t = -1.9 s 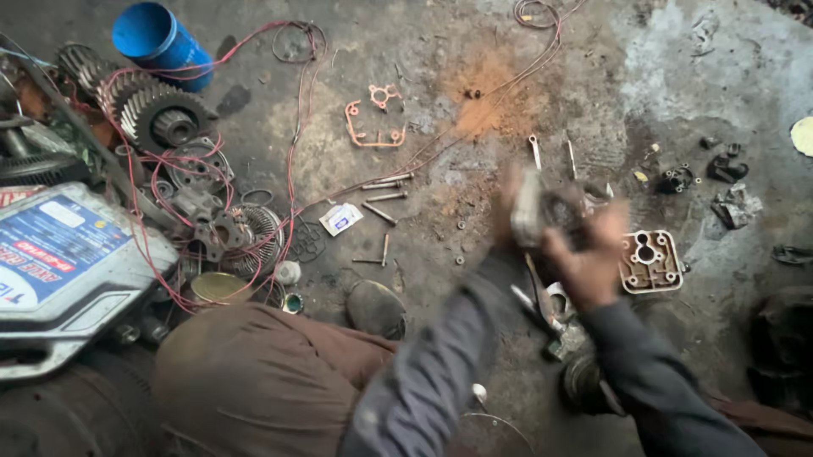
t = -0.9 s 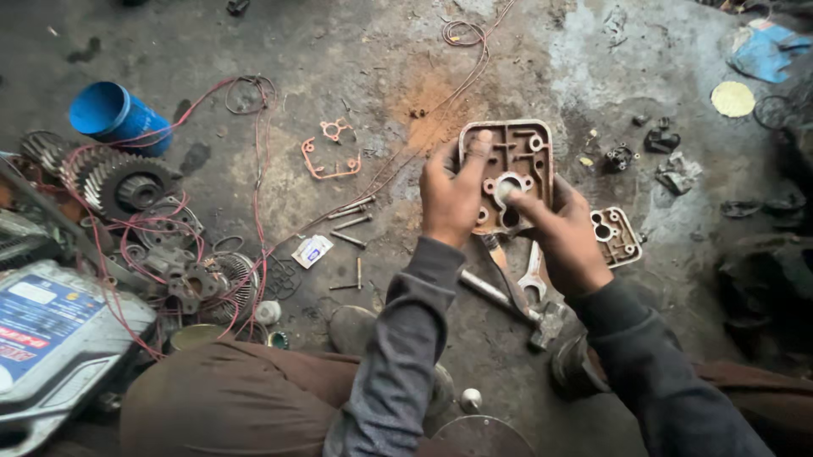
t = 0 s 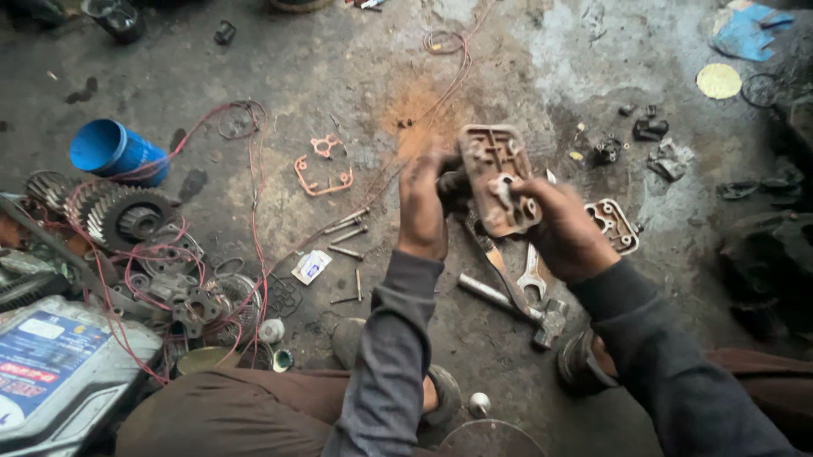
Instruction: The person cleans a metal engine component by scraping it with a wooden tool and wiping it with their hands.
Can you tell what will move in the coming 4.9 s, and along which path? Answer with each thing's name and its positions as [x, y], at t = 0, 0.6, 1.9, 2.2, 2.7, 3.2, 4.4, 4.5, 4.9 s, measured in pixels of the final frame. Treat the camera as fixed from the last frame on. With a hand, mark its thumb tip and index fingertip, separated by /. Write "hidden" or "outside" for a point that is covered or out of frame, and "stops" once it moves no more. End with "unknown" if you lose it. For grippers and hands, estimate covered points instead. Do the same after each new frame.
square metal cylinder head cover with ports: [493, 180] [522, 183] [411, 243] [408, 250] [410, 247] [407, 244] [404, 242] [409, 241] [409, 215]
wooden-handled wire brush: [502, 270] [502, 270] [495, 240] [463, 296] [429, 241] [472, 277] [503, 287] [477, 289] [461, 277]
left hand: [430, 141]/[465, 157] [497, 172]/[508, 150] [409, 227]/[405, 235] [398, 228]/[396, 241] [393, 220]/[384, 226] [379, 212]/[377, 215] [393, 216]/[381, 221] [396, 219]/[382, 224] [394, 193]/[390, 193]
right hand: [516, 187]/[498, 185] [525, 185]/[494, 184] [513, 274]/[521, 269] [489, 326]/[492, 350] [457, 260]/[460, 285] [497, 297]/[500, 306] [512, 310]/[508, 341] [481, 318]/[488, 337] [472, 305]/[473, 285]

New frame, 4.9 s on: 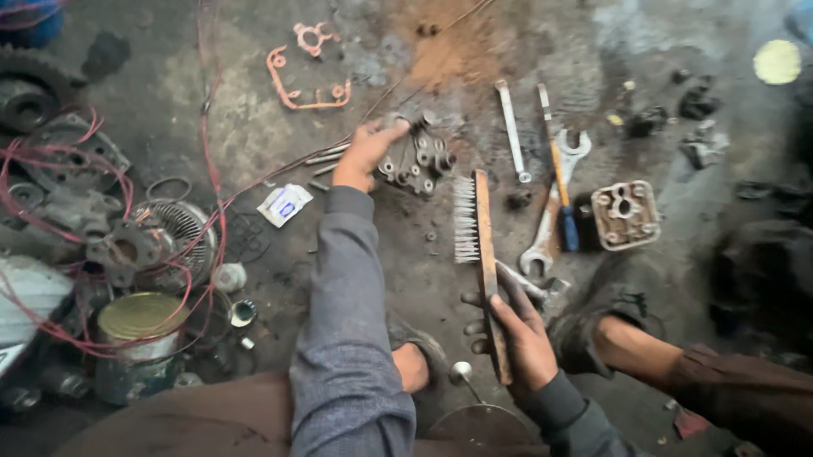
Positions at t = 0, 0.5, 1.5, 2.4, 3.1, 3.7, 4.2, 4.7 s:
square metal cylinder head cover with ports: [414, 157] [545, 154] [718, 167] [779, 184] [668, 176] [632, 210] [671, 196] [629, 166]
wooden-handled wire brush: [486, 267] [726, 241] [778, 367] [806, 283] outside [692, 215] outside [677, 252]
left hand: [402, 128]/[392, 122] [520, 99]/[517, 100] [758, 127]/[688, 128] outside/[749, 164] [690, 140]/[656, 136] [641, 141]/[672, 165] [584, 112]/[724, 125] [604, 136]/[634, 96]
right hand: [496, 306]/[493, 273] [716, 309]/[704, 263] outside/[777, 409] [772, 357]/[792, 311] [801, 340]/outside [684, 226]/[678, 210] [743, 413]/[780, 386] [645, 377]/[678, 319]

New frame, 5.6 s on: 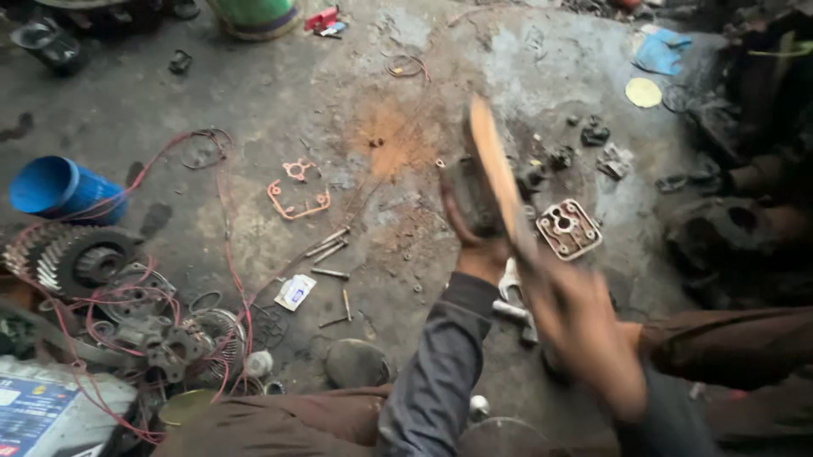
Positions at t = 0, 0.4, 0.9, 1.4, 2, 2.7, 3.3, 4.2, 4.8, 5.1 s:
square metal cylinder head cover with ports: [489, 194] [508, 199] [522, 201] [518, 206] [500, 194] [476, 197] [478, 197] [490, 191] [493, 200] [483, 201]
wooden-handled wire brush: [509, 209] [517, 214] [593, 225] [533, 228] [520, 216] [512, 242] [504, 234] [506, 188] [510, 208] [501, 193]
left hand: [452, 172]/[489, 155] [459, 185]/[498, 166] [469, 174]/[522, 159] [463, 200]/[497, 174] [448, 192]/[483, 167] [435, 190]/[470, 167] [440, 185]/[475, 162] [454, 202]/[477, 174] [452, 195]/[493, 174] [443, 196]/[472, 172]
right hand: [524, 285]/[525, 242] [526, 264]/[523, 232] [613, 331]/[619, 278] [555, 314]/[549, 270] [543, 288]/[538, 248] [549, 330]/[540, 293] [526, 310]/[521, 270] [517, 235]/[515, 216] [530, 274]/[523, 250] [518, 279]/[515, 244]

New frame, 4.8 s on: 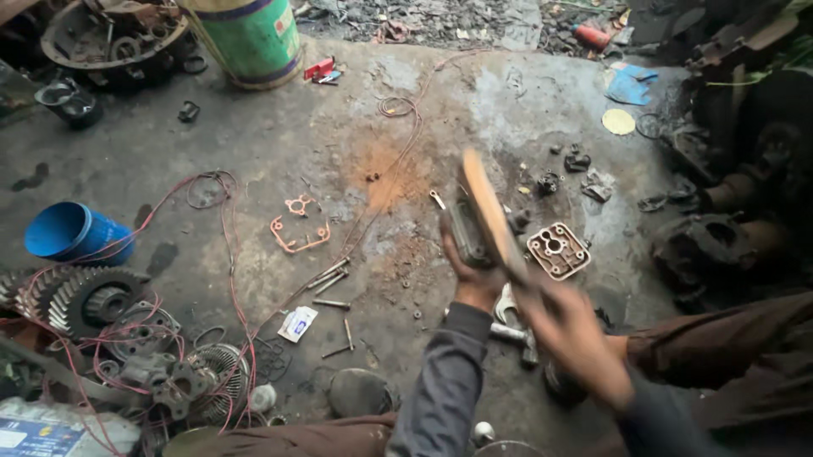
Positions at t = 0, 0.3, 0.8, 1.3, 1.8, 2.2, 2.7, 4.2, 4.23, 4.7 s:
square metal cylinder head cover with ports: [483, 228] [474, 229] [459, 224] [463, 215] [485, 213] [487, 214] [477, 216] [490, 245] [490, 246] [482, 248]
wooden-handled wire brush: [498, 235] [487, 221] [466, 227] [602, 241] [574, 252] [573, 257] [553, 295] [552, 333] [549, 320] [513, 304]
left hand: [443, 225]/[481, 203] [434, 226]/[462, 202] [424, 216]/[454, 200] [412, 200]/[453, 173] [433, 194]/[484, 172] [428, 196]/[483, 170] [426, 200]/[489, 176] [468, 221]/[500, 215] [473, 225]/[505, 219] [475, 222]/[496, 221]
right hand: [522, 298]/[513, 275] [509, 303]/[505, 269] [482, 286]/[468, 263] [616, 322]/[626, 270] [602, 346]/[600, 297] [611, 361]/[606, 312] [599, 399]/[601, 354] [573, 404]/[556, 372] [566, 393]/[556, 361] [554, 374]/[552, 333]

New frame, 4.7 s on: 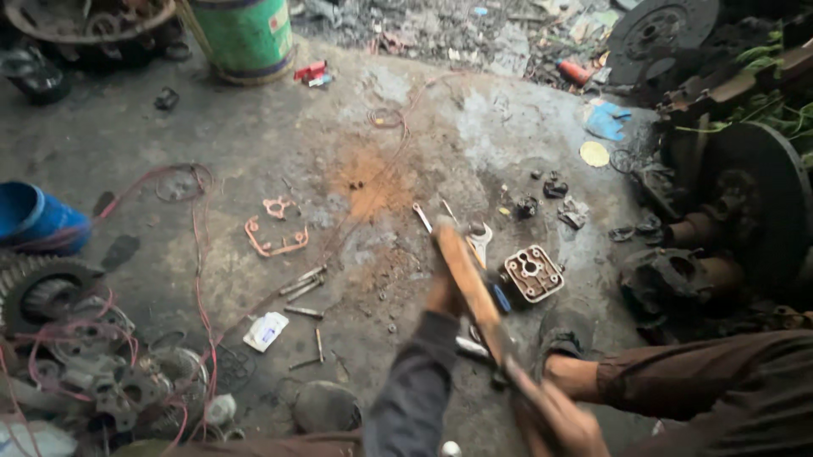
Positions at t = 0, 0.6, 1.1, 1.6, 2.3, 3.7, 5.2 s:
square metal cylinder head cover with ports: [455, 264] [516, 297] [505, 310] [490, 310] [469, 294] [468, 235] [473, 235]
wooden-handled wire brush: [485, 317] [580, 219] [565, 240] [544, 328] [611, 238] [537, 268] [507, 177]
left hand: [450, 238]/[470, 238] [499, 251]/[503, 246] [494, 247]/[501, 246] [503, 246]/[492, 253] [479, 232]/[496, 226] [436, 215]/[471, 193] [442, 223]/[468, 194]
right hand: [521, 387]/[521, 347] [589, 306]/[589, 281] [578, 324]/[579, 285] [584, 401]/[587, 356] [614, 354]/[620, 300] [540, 353]/[559, 301] [516, 229]/[519, 195]

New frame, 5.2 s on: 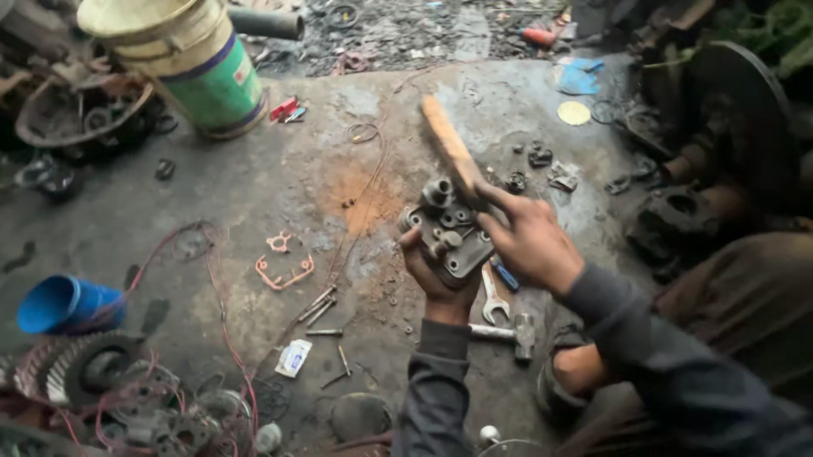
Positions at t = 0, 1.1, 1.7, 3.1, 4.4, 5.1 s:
square metal cylinder head cover with ports: [447, 232] [445, 236] [428, 241] [416, 245] [401, 247] [428, 243]
wooden-handled wire brush: [465, 171] [480, 226] [480, 251] [464, 262] [471, 295] [504, 286]
left hand: [415, 228]/[435, 194] [427, 224]/[443, 193] [407, 220]/[426, 191] [391, 219]/[418, 193] [375, 222]/[407, 198] [376, 217]/[413, 195]
right hand: [484, 220]/[482, 185] [498, 272]/[492, 248] [499, 299]/[497, 268] [486, 321]/[480, 275] [513, 361]/[499, 310] [576, 366]/[554, 312]

